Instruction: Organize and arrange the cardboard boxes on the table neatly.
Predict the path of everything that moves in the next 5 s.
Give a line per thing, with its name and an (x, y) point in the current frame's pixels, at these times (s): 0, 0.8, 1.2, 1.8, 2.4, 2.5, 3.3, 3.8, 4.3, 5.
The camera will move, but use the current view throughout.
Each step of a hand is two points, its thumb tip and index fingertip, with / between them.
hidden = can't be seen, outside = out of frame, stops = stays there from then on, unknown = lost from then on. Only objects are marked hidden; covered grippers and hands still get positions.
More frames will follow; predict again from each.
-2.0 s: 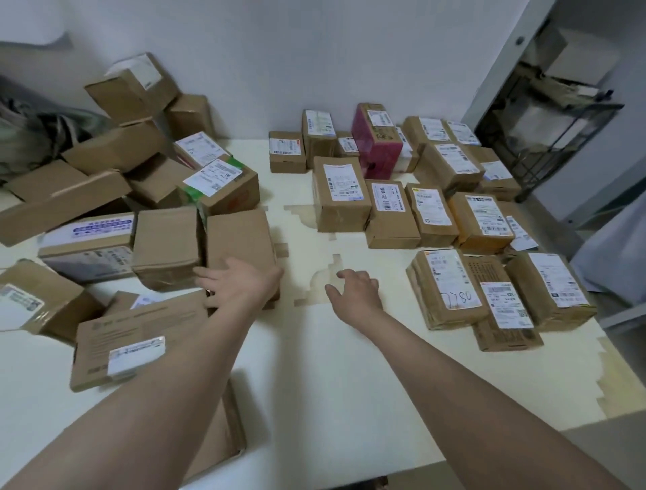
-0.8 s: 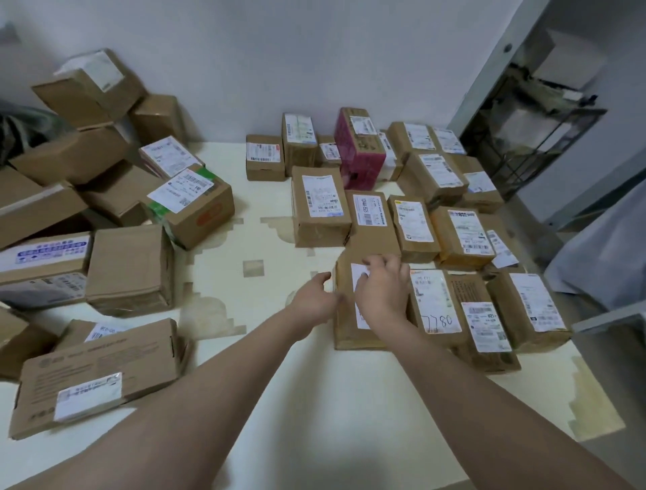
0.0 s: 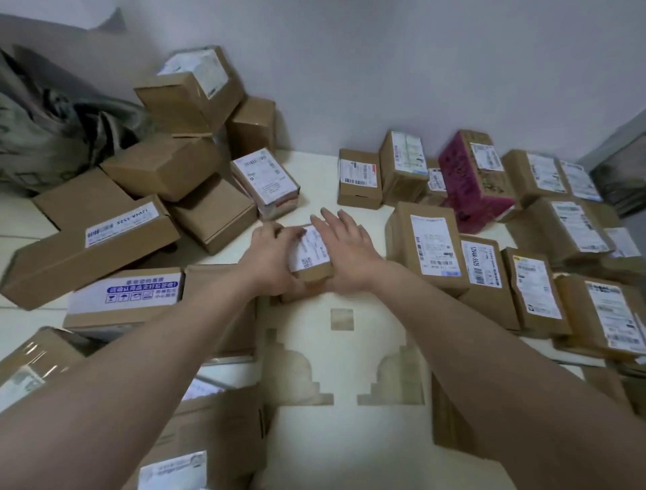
brown box with green tape: (308, 257) (339, 241) stops
small box with white top and red marking: (265, 182) (289, 171) (314, 167) (321, 168) (323, 166) (322, 163) (326, 168) stops
small narrow brown box with label: (252, 124) (252, 124) (256, 122) (281, 159) (285, 156) (283, 154) hidden hidden (288, 157) (288, 157)
brown box with blue-cornered label and side label: (191, 91) (191, 91) (191, 91) (191, 91) (191, 91) (191, 91) (241, 107) (241, 138) (224, 125) (239, 156)
wide brown box with square label: (164, 166) (164, 166) (164, 166) (164, 166) (164, 166) (164, 166) (164, 166) (155, 156) (151, 121) (193, 154)
left hand: (322, 284)/(299, 226) (281, 184)/(277, 172) (266, 155)/(266, 120) (284, 177)/(263, 136) (289, 179)/(280, 144) (279, 161)/(271, 124) (178, 85)/(175, 77) (194, 194)/(183, 134) (138, 104)/(86, 81) (148, 121)/(156, 145)
right hand: (311, 285)/(316, 214) (291, 207)/(301, 170) (293, 180)/(328, 165) (314, 187)/(333, 167) (319, 190)/(330, 164) (316, 187)/(326, 159) (228, 97)/(254, 111) (240, 124)/(273, 124) (239, 121)/(252, 116) (252, 157)/(252, 150)

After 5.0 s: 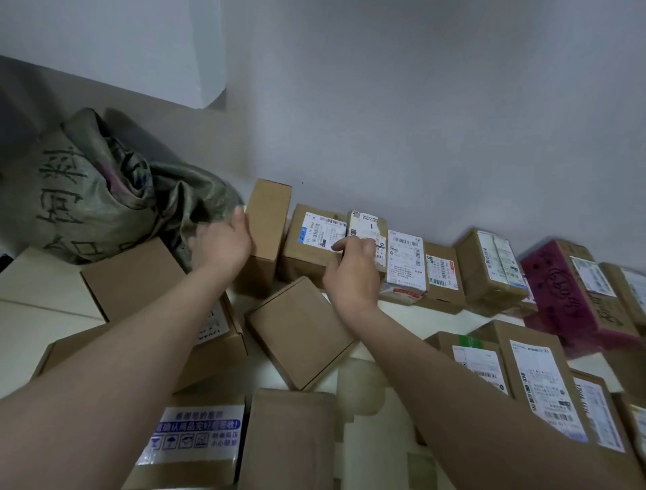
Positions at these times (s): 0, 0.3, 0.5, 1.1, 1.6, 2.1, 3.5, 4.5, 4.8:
wide brown box with square label: (262, 232) (258, 227) (247, 229) (239, 237) (240, 243) stops
shallow square brown box: (301, 331) (293, 331) (292, 333) (302, 355) (383, 381) (387, 402) (388, 393) stops
taped brown box with blue-striped label: (289, 441) (289, 441) (289, 441) (289, 441) (289, 441) (267, 486) outside outside outside
long brown box with barcode label: (182, 349) (182, 349) (182, 349) (182, 349) (182, 349) (182, 349) (182, 349) (182, 349) (158, 345)
left hand: (232, 204)/(228, 223) (267, 242)/(244, 207) (214, 231)/(207, 210) (265, 289)/(241, 254) (303, 357)/(293, 322) (305, 440)/(297, 381) outside outside/(280, 420) (64, 402)/outside
right hand: (337, 253)/(336, 243) (306, 309)/(330, 299) (300, 320)/(327, 307) (320, 338)/(348, 319) (354, 421)/(363, 400) (355, 457)/(381, 406) outside outside (244, 457)/(272, 420)

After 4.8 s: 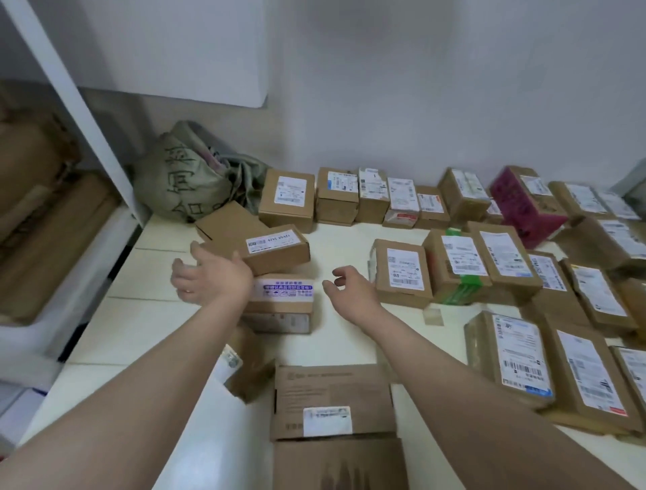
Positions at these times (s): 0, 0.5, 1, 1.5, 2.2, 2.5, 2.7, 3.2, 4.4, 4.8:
long brown box with barcode label: (254, 253) (301, 240) (337, 274) (347, 266) stops
long brown box with barcode label: (228, 222) (228, 222) (230, 229) (234, 235) (267, 238) (281, 266) (290, 261) stops
box with white and purple tape: (281, 303) (281, 303) (281, 303) (281, 303) (281, 303) (281, 303) (281, 303) (286, 332) (295, 351) (336, 366)
flat brown box with printed text: (333, 401) (333, 401) (333, 401) (333, 401) (333, 401) (333, 401) (333, 401) (329, 402) (401, 415) (450, 376)
left hand: (233, 256)/(194, 251) (250, 209)/(246, 201) (280, 239)/(245, 229) (279, 242)/(230, 242) (241, 239)/(259, 235) (252, 279)/(265, 272) (266, 282)/(261, 270) (303, 359)/(310, 296) (311, 359)/(269, 342) (345, 372)/(318, 346)
right hand: (325, 277)/(334, 269) (333, 232)/(347, 234) (357, 282)/(372, 273) (320, 285)/(339, 265) (271, 250)/(274, 264) (292, 281)/(302, 269) (314, 278)/(318, 264) (352, 392)/(370, 346) (435, 464)/(445, 385) (468, 383)/(452, 403)

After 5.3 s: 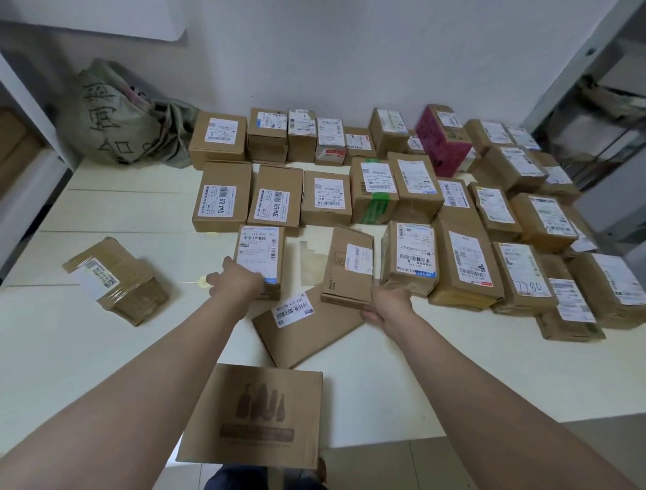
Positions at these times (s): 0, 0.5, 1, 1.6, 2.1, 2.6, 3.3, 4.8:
box with white and purple tape: (259, 258) (258, 259) (258, 259) (298, 257) (312, 258) stops
flat plain brown box with barcode label: (307, 324) (312, 328) (326, 330) (345, 320) (290, 277) (253, 278) stops
small brown box wrapped in clear tape: (116, 280) (116, 280) (116, 280) (116, 280) (116, 280) (122, 281) (186, 283) (128, 236)
large brown box with bottle print: (253, 415) (253, 415) (253, 415) (253, 415) (253, 415) (253, 415) (254, 418) (172, 263)
left hand: (257, 276)/(235, 267) (322, 311)/(306, 287) (323, 364)/(327, 291) (291, 280)/(291, 257) (196, 262)/(195, 235) (142, 286)/(113, 252) (166, 285)/(167, 242) (124, 238)/(153, 268)
right hand: (369, 287)/(376, 291) (355, 310)/(354, 315) (347, 309)/(348, 321) (370, 323)/(373, 328) (340, 282)/(332, 285) (267, 303)/(279, 296) (216, 417)/(252, 322) (207, 236)/(175, 252)

